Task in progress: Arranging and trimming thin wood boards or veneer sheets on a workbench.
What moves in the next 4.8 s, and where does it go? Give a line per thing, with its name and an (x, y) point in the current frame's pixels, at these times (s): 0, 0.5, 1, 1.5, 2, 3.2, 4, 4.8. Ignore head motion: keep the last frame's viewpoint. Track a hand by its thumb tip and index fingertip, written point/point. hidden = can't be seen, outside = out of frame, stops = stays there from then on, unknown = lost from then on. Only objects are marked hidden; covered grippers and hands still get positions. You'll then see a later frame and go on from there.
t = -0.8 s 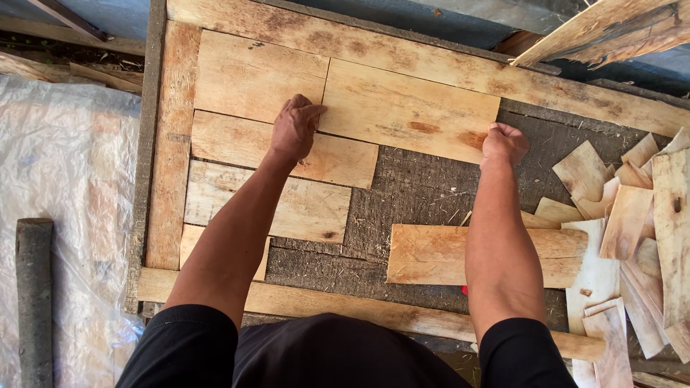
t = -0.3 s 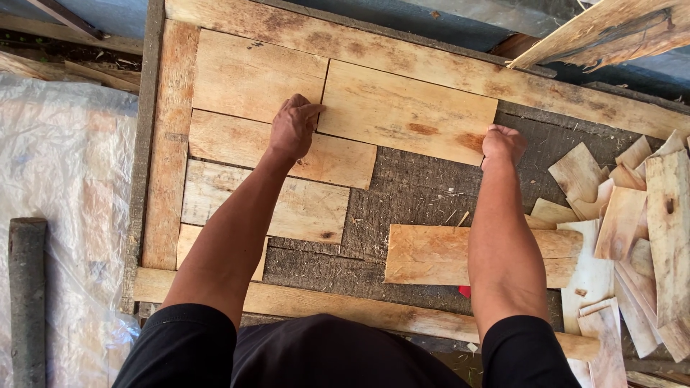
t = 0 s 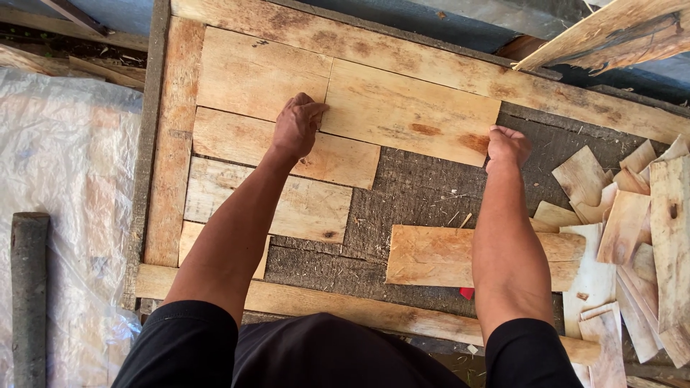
long orange-brown veneer strip: (483, 258) (483, 258) (484, 254) (476, 250) (468, 251) (532, 265) (455, 231) (445, 225)
left hand: (310, 120)/(325, 111) (302, 111)/(316, 103) (274, 229)/(276, 227) (322, 260)/(321, 233) (320, 259)/(323, 238) (316, 256)/(328, 232) (319, 258)/(331, 231) (327, 257)/(341, 230)
right hand: (492, 128)/(494, 129) (505, 123)/(505, 126) (469, 264)/(473, 265) (470, 273)/(478, 277) (471, 267)/(468, 268) (558, 287)/(554, 287) (448, 191)/(447, 189) (445, 190)/(439, 189)

